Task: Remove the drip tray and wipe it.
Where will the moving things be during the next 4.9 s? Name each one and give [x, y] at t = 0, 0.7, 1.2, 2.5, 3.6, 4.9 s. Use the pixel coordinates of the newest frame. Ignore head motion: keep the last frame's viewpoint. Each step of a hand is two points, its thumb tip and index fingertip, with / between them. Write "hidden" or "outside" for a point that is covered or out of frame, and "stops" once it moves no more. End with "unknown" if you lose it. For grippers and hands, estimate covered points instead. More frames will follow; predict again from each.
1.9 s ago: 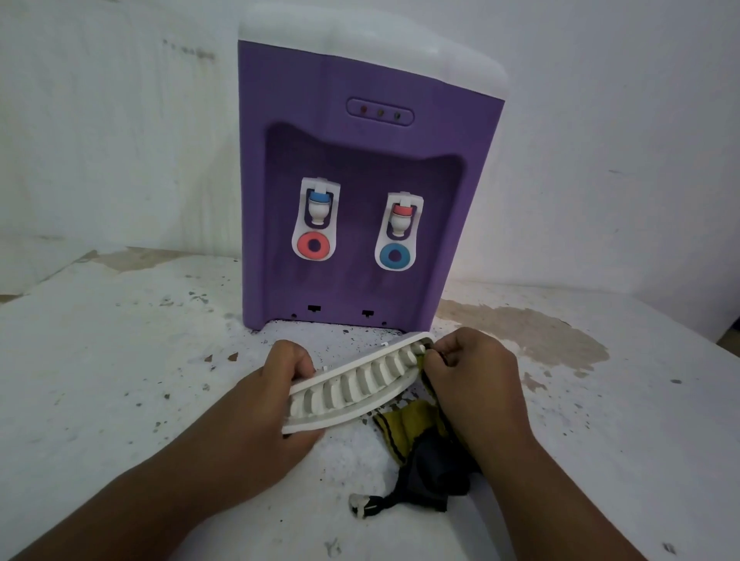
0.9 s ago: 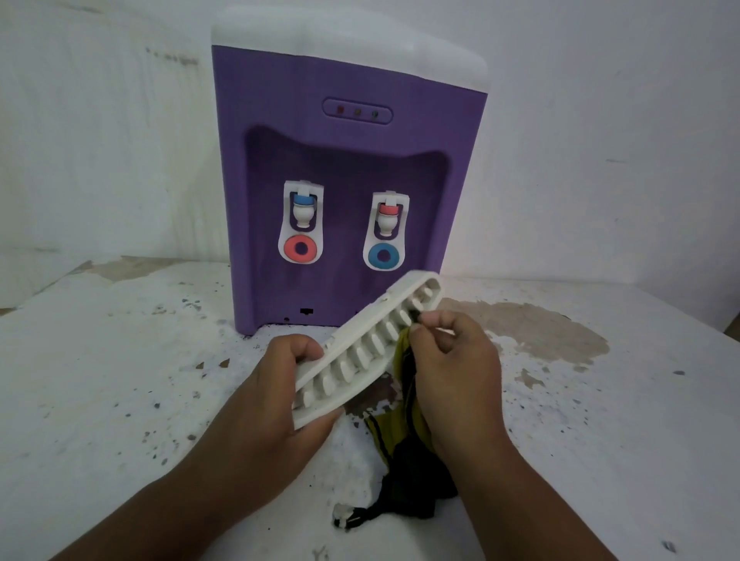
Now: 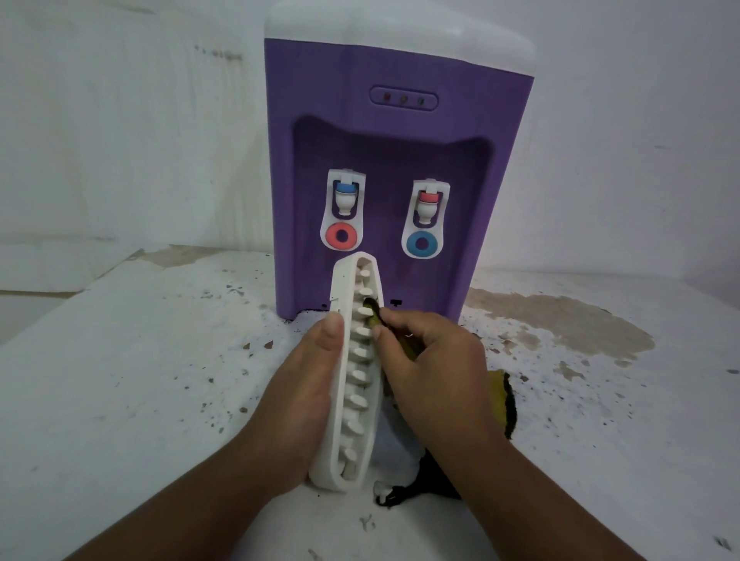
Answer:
white plastic drip tray: [355, 370] [329, 346] [279, 317] [262, 313] [307, 331] [330, 349]
yellow and black cloth: [491, 416] [479, 411] [457, 424] [399, 477] [472, 421] [471, 423]
left hand: [344, 313]/[376, 326] [316, 310]/[339, 306] [252, 293]/[275, 284] [228, 286]/[256, 280] [284, 298]/[308, 297] [304, 310]/[339, 308]
right hand: [377, 326]/[372, 305] [347, 348]/[338, 358] [313, 398]/[313, 420] [349, 378]/[325, 372] [348, 430]/[335, 425] [331, 384]/[327, 378]

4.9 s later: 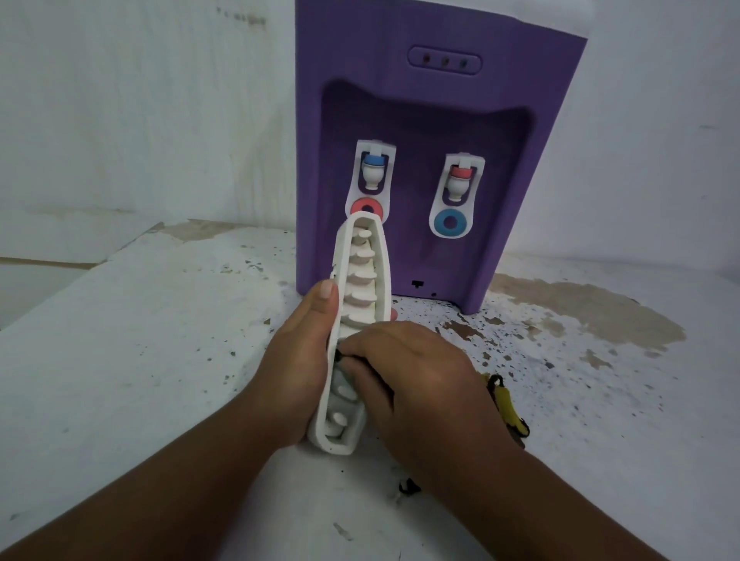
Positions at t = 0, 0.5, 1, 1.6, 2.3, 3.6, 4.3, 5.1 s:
white plastic drip tray: [355, 326] [364, 337] [368, 344] [381, 355] [383, 359] [359, 322] [334, 312] [342, 316]
yellow and black cloth: [504, 407] [512, 410] [441, 402] [425, 477] [437, 442] [455, 416] [454, 447] [509, 412]
left hand: [331, 285]/[364, 286] [344, 290]/[377, 292] [346, 294]/[379, 298] [361, 300]/[391, 293] [366, 306]/[396, 303] [334, 281]/[372, 283] [299, 264]/[338, 269] [339, 285]/[359, 280]
right hand: [358, 361]/[354, 355] [375, 412]/[378, 399] [422, 312]/[410, 294] [414, 368]/[417, 347] [409, 336]/[398, 330] [430, 297]/[429, 285] [386, 354]/[398, 328] [359, 374]/[353, 345]

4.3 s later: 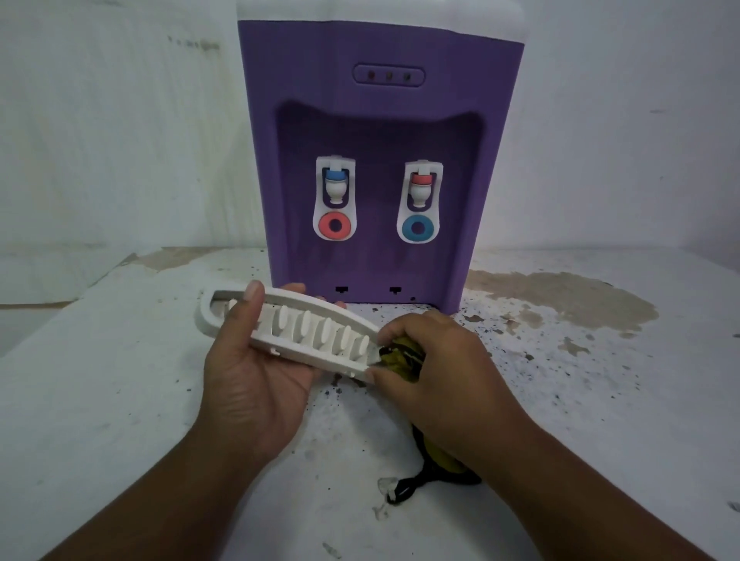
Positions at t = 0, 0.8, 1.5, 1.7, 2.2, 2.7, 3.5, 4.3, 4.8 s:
white plastic drip tray: [306, 331] [314, 333] [331, 335] [337, 334] [337, 335] [338, 334] [345, 328] [338, 323] [339, 332]
yellow and black cloth: [437, 451] [485, 411] [489, 410] [489, 413] [416, 467] [423, 465] [405, 470] [488, 411] [410, 467]
left hand: [265, 287]/[307, 287] [307, 304]/[330, 296] [333, 308]/[331, 279] [337, 307]/[335, 273] [333, 307]/[327, 276] [332, 310]/[327, 276] [333, 308]/[334, 276] [324, 308]/[342, 282] [312, 299]/[336, 282]
right hand: [363, 366]/[373, 339] [337, 389]/[329, 361] [351, 395]/[350, 380] [347, 343]/[336, 350] [370, 359]/[361, 365] [366, 342]/[362, 349] [359, 353]/[355, 362] [341, 347]/[331, 351] [376, 356]/[369, 342]

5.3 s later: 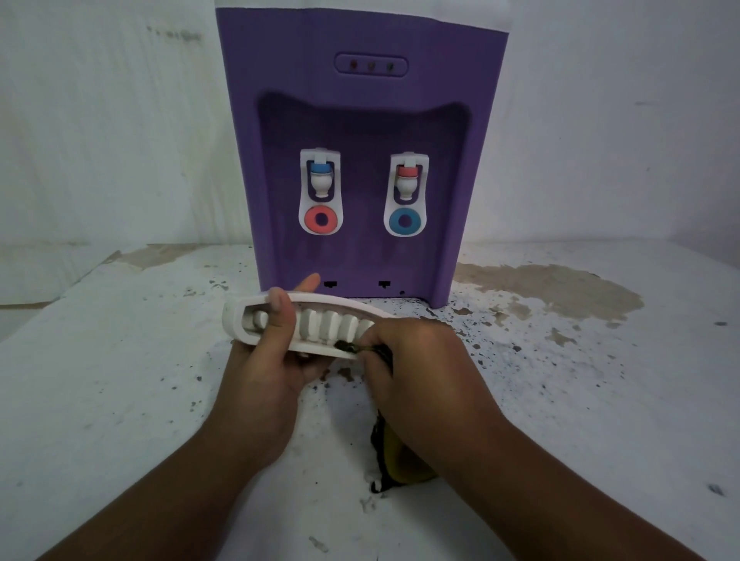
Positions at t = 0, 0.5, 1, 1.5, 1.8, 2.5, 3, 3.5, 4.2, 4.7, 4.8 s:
white plastic drip tray: [324, 326] [323, 329] [322, 326] [316, 329] [315, 330] [291, 321] [297, 324] [284, 329] [315, 416] [285, 426] [294, 431]
yellow and black cloth: [399, 453] [419, 437] [411, 445] [424, 439] [429, 437] [445, 423] [427, 446] [448, 413] [456, 434] stops
left hand: [286, 286]/[316, 278] [275, 287]/[313, 284] [282, 285]/[319, 284] [265, 292]/[311, 291] [265, 293]/[311, 290] [226, 277]/[273, 277] [238, 280]/[284, 281] [224, 272]/[264, 283] [337, 309]/[356, 339] [315, 361]/[335, 338] [324, 380]/[330, 338]
right hand: [366, 341]/[349, 352] [413, 350]/[399, 354] [378, 341]/[364, 355] [408, 353]/[398, 357] [415, 358]/[411, 360] [398, 329]/[385, 324] [385, 357]/[379, 350] [425, 313]/[413, 304] [363, 401]/[357, 292] [383, 406]/[388, 326] [382, 429]/[376, 319]

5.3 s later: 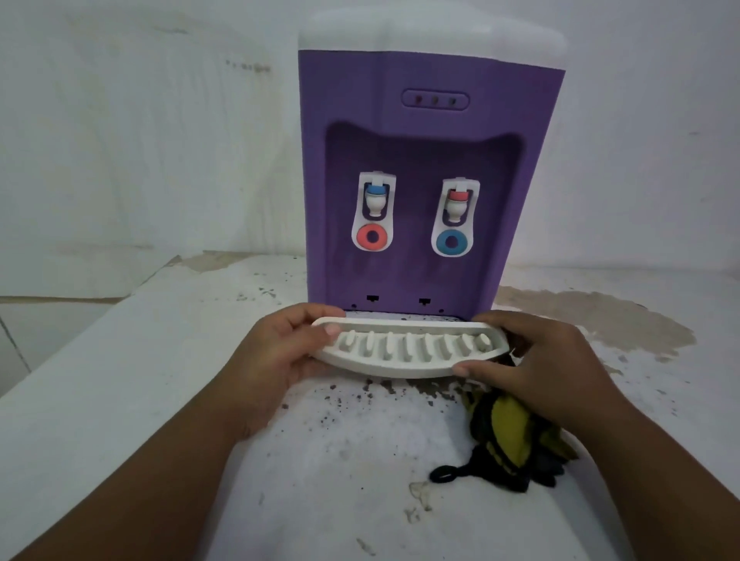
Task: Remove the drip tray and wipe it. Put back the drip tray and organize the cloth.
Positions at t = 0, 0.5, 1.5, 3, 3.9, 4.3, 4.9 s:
white plastic drip tray: [409, 348] [397, 335] [396, 318] stops
yellow and black cloth: [511, 437] [511, 437] [524, 406] [455, 334] hidden hidden hidden
left hand: [337, 329]/[345, 320] [348, 341]/[325, 317] [375, 326]/[375, 319] [319, 277]/[334, 272] [313, 20]/[353, 77] outside [301, 405]/[298, 433]
right hand: [459, 377]/[464, 323] [437, 344]/[461, 324] [480, 347]/[483, 349] [475, 281]/[468, 281] [725, 48]/[695, 72] outside [563, 439]/[583, 465]

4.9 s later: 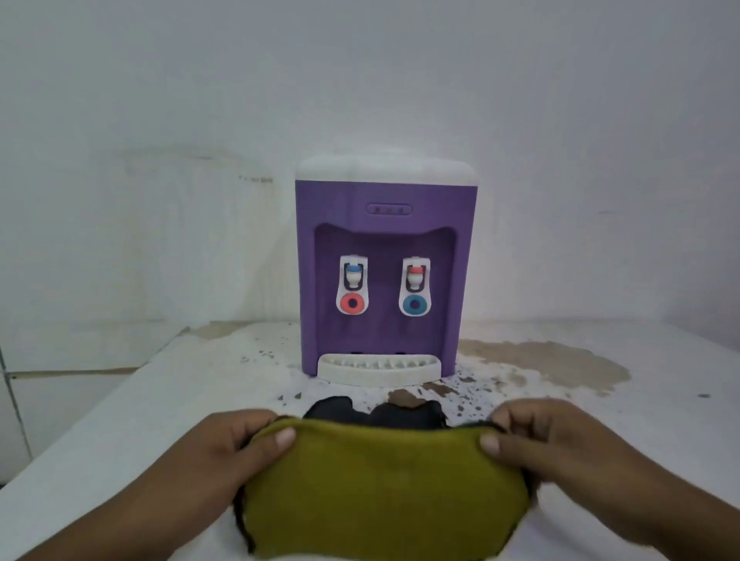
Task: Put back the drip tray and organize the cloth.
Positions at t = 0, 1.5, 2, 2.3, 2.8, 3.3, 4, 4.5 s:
yellow and black cloth: [384, 486] [420, 443] outside outside outside [684, 345] [675, 343] [679, 296]
left hand: [296, 425]/[294, 454] [390, 314]/[406, 342] [541, 374]/[563, 357] [714, 394]/outside [714, 336]/[728, 353] [678, 296]/[677, 304] [644, 320]/[632, 309] [652, 278]/[640, 275]
right hand: [477, 437]/[496, 458] [422, 325]/[414, 342] [630, 411]/[533, 369] outside outside/[715, 358] [708, 364]/[701, 371] [711, 338]/[719, 333] [700, 300]/[700, 302]

